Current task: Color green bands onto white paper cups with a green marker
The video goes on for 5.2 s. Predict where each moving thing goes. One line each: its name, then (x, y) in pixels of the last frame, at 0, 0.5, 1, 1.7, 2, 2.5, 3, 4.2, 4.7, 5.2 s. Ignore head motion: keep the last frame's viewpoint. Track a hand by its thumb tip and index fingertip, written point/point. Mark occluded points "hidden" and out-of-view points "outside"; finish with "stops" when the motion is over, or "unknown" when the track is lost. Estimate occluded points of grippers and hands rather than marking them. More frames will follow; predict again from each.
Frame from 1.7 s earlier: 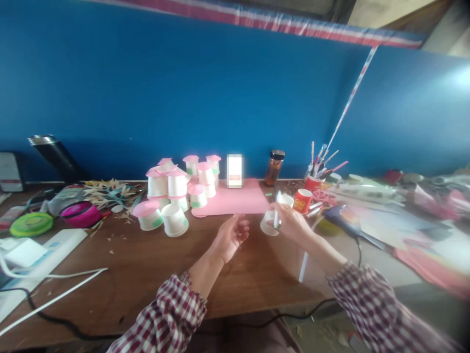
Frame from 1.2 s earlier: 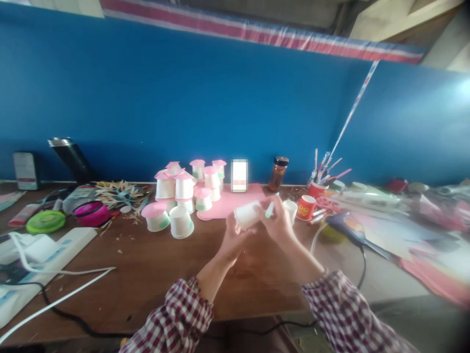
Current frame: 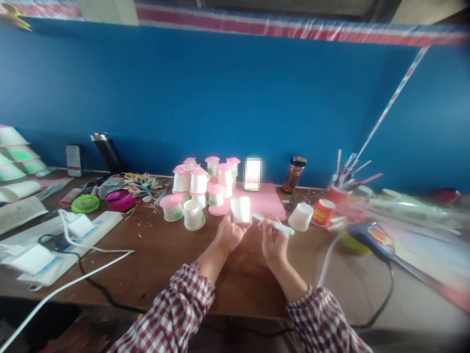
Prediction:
white paper cup: (241, 210) (247, 214) (246, 213) (246, 215) (246, 216) (247, 217) (247, 216) (246, 217) (247, 217) (253, 216)
left hand: (235, 206)/(242, 204) (240, 208)/(250, 210) (241, 210)/(247, 210) (238, 207)/(248, 211) (237, 207)/(247, 212) (239, 207)/(250, 211) (239, 208)/(251, 212) (238, 209)/(251, 215) (245, 210)/(248, 210) (257, 222)/(247, 209)
right hand: (266, 221)/(260, 225) (265, 221)/(259, 220) (260, 222)/(258, 223) (262, 221)/(260, 222) (262, 221)/(260, 223) (262, 221)/(260, 224) (260, 222)/(258, 225) (259, 222)/(258, 223) (267, 220)/(264, 217) (268, 217)/(269, 214)

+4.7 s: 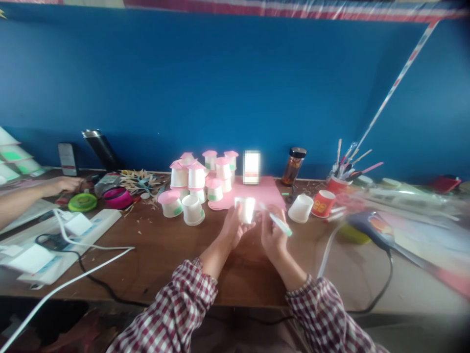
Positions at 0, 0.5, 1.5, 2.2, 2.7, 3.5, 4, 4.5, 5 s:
left hand: (243, 203)/(247, 204) (256, 215)/(246, 202) (240, 204)/(248, 204) (238, 202)/(246, 204) (240, 203)/(247, 204) (253, 211)/(253, 204) (254, 211)/(259, 207) (239, 202)/(250, 204) (235, 200)/(248, 202)

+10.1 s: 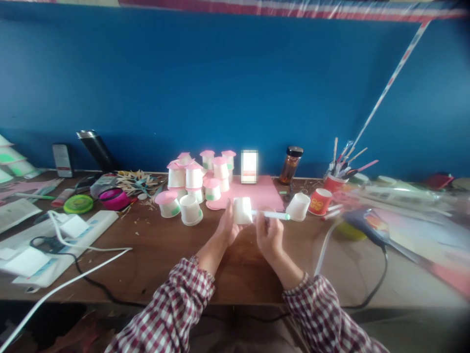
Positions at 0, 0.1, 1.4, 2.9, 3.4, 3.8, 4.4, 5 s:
right hand: (260, 214)/(255, 213) (259, 214)/(255, 214) (259, 214)/(255, 213) (263, 212)/(260, 213) (262, 213)/(259, 215) (268, 212)/(264, 213) (259, 214)/(256, 209) (261, 214)/(260, 204)

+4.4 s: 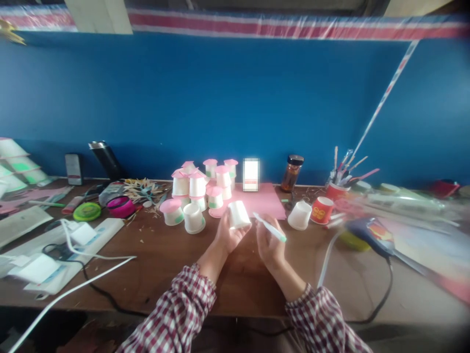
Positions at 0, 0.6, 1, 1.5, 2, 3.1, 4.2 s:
white paper cup: (239, 215) (242, 216) (246, 216) (249, 215) (248, 214) (247, 212) (246, 211)
left hand: (229, 207)/(240, 208) (234, 208)/(243, 210) (237, 214)/(243, 214) (241, 209)/(248, 211) (237, 207)/(249, 209) stops
right hand: (262, 223)/(258, 218) (263, 223)/(262, 213) (265, 220)/(264, 210) (263, 222)/(261, 212) (263, 222)/(262, 212) (266, 220)/(264, 217) (259, 220)/(257, 223)

